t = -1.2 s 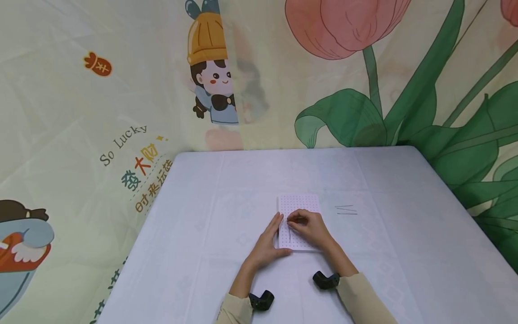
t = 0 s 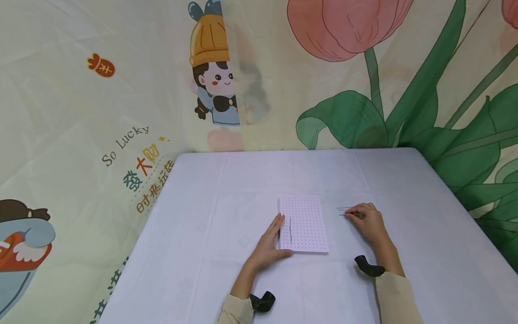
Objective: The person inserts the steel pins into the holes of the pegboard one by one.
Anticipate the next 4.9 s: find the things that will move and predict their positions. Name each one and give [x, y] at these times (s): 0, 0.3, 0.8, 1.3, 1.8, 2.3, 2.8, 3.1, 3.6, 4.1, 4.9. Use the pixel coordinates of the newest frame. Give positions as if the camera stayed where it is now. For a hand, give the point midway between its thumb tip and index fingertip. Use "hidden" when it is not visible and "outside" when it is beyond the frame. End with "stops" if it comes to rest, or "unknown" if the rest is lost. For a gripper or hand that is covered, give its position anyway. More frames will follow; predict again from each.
thin steel pin: [344, 215] [344, 215] [345, 215] [345, 214] [342, 211] [311, 213] [291, 216] [290, 218] [290, 221] stops
right hand: [346, 215] [347, 216] [347, 217] [348, 217] [343, 212] [311, 209] [289, 213] [288, 215] [289, 219] stops

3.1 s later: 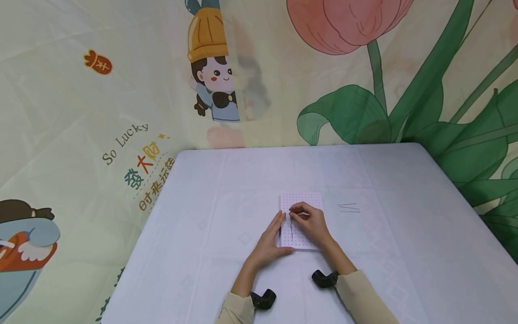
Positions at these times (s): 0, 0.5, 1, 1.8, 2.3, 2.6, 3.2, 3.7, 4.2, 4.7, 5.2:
thin steel pin: [350, 212] [350, 212] [350, 212] [350, 212] [350, 212] [350, 212] [350, 212] [345, 212] [335, 202] [316, 206] [298, 214]
right hand: [289, 213] [290, 216] [289, 217] [290, 219] [321, 208] [345, 208] [347, 213] [348, 212] [336, 201] [315, 202] [297, 207]

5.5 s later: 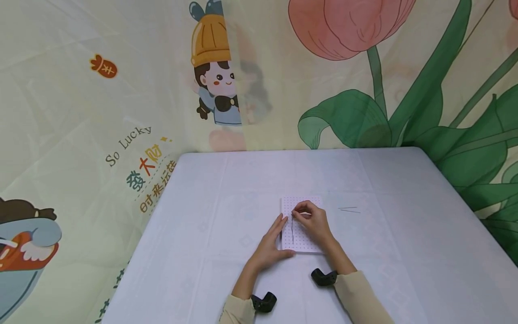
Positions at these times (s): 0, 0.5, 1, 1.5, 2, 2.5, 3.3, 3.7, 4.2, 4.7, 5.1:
thin steel pin: [350, 212] [350, 212] [350, 212] [350, 212] [350, 212] [350, 212] [350, 212] [348, 211] [348, 212] [347, 211] [334, 205]
right hand: [293, 212] [290, 213] [289, 216] [290, 216] [290, 217] [305, 210] [349, 208] [347, 211] [348, 211] [347, 211] [333, 205]

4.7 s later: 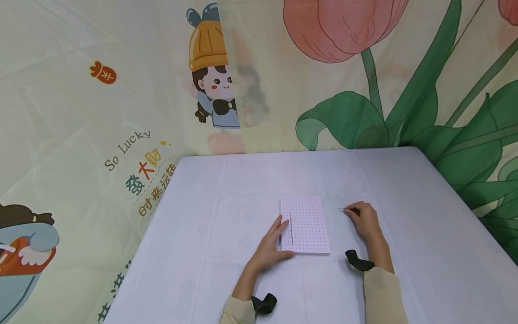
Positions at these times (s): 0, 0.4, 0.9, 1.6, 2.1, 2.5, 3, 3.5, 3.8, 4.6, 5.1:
thin steel pin: [344, 211] [331, 205] [306, 213] [291, 216] stops
right hand: [346, 211] [331, 205] [307, 203] [291, 211] [289, 213] [288, 214] [289, 214] [320, 203] [338, 204] [343, 210] [343, 208]

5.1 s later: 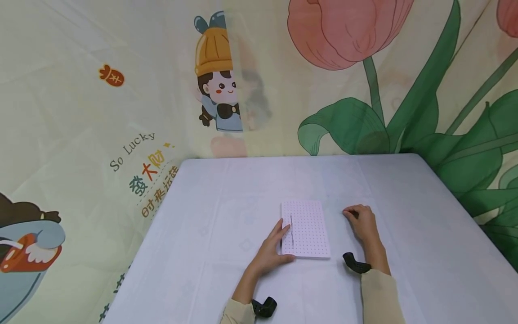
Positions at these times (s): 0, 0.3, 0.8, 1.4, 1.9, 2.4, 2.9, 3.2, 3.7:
thin steel pin: [343, 212] [337, 205] [302, 214] [291, 216] stops
right hand: [344, 212] [337, 204] [303, 206] [291, 212] stops

